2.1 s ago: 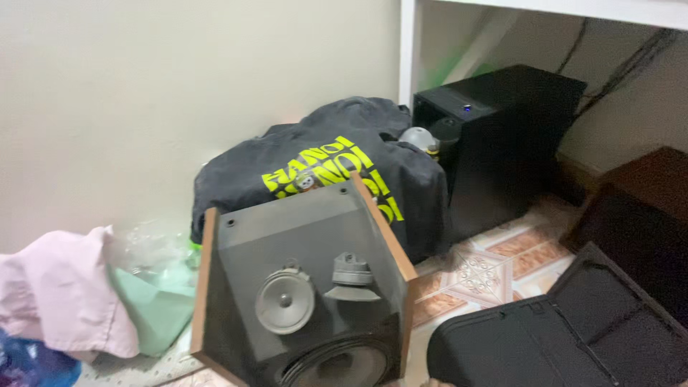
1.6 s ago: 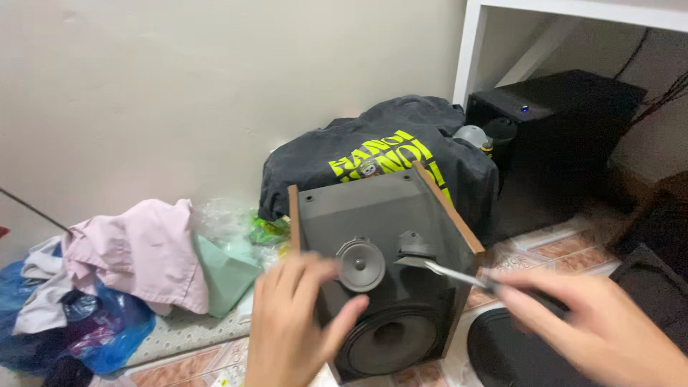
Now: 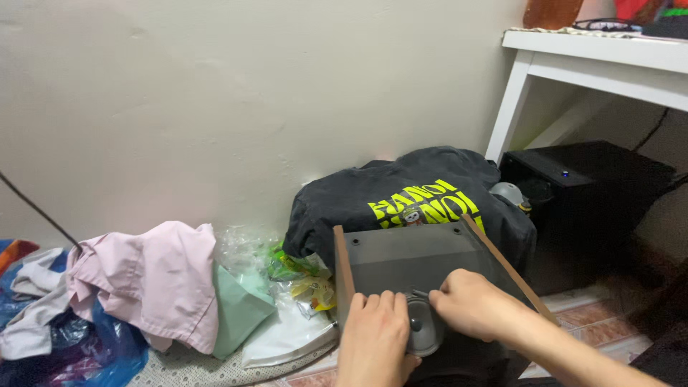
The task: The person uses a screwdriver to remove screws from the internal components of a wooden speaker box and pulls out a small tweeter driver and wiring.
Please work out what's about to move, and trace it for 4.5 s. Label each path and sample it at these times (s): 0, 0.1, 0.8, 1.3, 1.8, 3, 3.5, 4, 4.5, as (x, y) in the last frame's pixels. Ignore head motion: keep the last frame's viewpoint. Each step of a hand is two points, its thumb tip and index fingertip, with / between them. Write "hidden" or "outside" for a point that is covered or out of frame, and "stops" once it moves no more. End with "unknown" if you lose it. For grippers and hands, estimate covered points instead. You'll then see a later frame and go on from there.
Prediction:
black-handled screwdriver: (424, 295) (419, 295) (424, 292) hidden hidden (414, 310) (417, 307) (420, 305) (422, 303)
left hand: (417, 363)/(401, 316) (417, 362)/(400, 315) (424, 363)/(391, 303) (443, 341)/(397, 289) (434, 307)/(456, 244) (406, 300)/(433, 255) (436, 305)/(442, 309) (437, 303)/(442, 302) (449, 321)/(433, 300)
right hand: (433, 293)/(460, 313) (429, 295)/(447, 309) (451, 301)/(455, 301) (448, 311)/(453, 316) (441, 263)/(438, 270) (422, 283)/(421, 290) (440, 287)/(433, 244) (434, 295)/(456, 305) (451, 315)/(450, 306)

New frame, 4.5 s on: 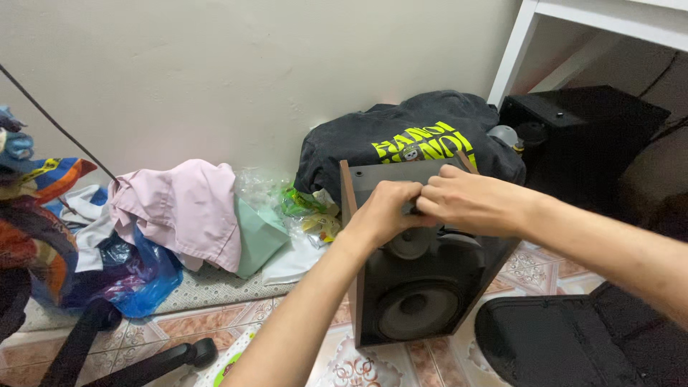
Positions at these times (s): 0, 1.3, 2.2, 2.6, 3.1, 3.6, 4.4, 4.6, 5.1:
black-handled screwdriver: (413, 207) hidden hidden hidden (427, 206) (418, 212) (416, 208) (419, 206) (424, 201)
left hand: (433, 220)/(421, 205) (426, 212)/(427, 204) (432, 218)/(428, 203) (431, 220)/(429, 214) (425, 217)/(422, 206) (418, 222)/(420, 214) (417, 220)/(419, 215) (427, 218)/(428, 210) (428, 214)/(433, 198)
right hand: (435, 216)/(435, 209) (425, 202)/(449, 208) (421, 201)/(448, 206) (458, 208)/(448, 212) (434, 214)/(449, 212) (432, 238)/(432, 234) (437, 225)/(431, 227) (432, 216)/(444, 208) (438, 211)/(433, 209)

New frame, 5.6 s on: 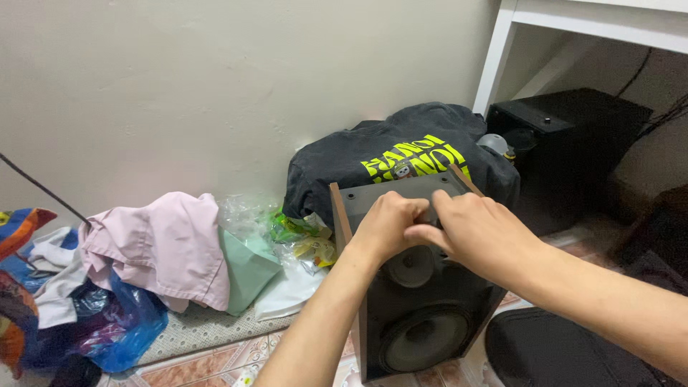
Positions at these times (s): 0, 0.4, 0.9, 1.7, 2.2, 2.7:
black-handled screwdriver: (429, 216) (427, 217) (424, 217) (433, 215) (438, 214) (471, 221)
left hand: (427, 229)/(413, 230) (430, 239)/(438, 218) (436, 239)/(422, 233) (378, 255)/(428, 255) (381, 258)/(426, 265) (383, 258)/(428, 267)
right hand: (413, 239)/(435, 223) (434, 230)/(433, 229) (427, 235)/(444, 229) (441, 244)/(430, 240) (463, 228)/(443, 212) (458, 231)/(452, 226)

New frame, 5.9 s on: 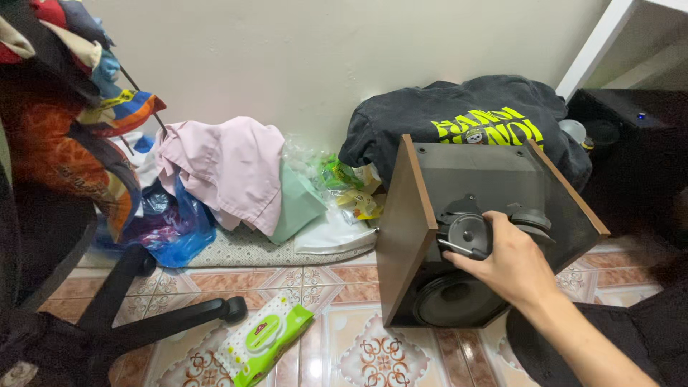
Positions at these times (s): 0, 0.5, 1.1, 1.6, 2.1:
right hand: (453, 260)/(483, 219) (454, 257)/(475, 210) (453, 260)/(473, 213) (459, 260)/(475, 212) (463, 263)/(469, 215)

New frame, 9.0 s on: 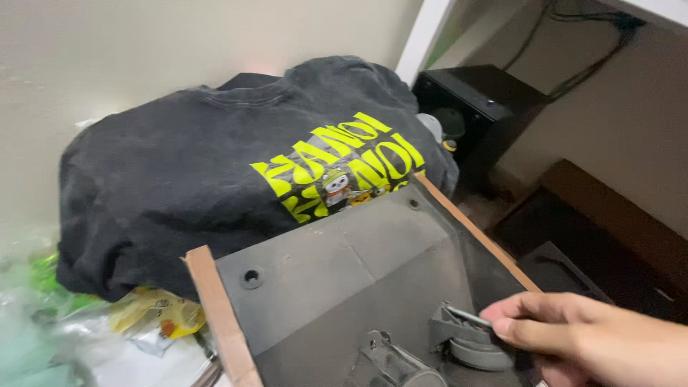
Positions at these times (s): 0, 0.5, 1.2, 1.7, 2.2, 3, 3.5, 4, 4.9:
black-handled screwdriver: (486, 322) (501, 327) outside outside outside outside (612, 377) outside outside
right hand: (496, 325)/(478, 328) (500, 341)/(531, 340) outside outside outside outside outside/(594, 339) outside/(670, 313) outside

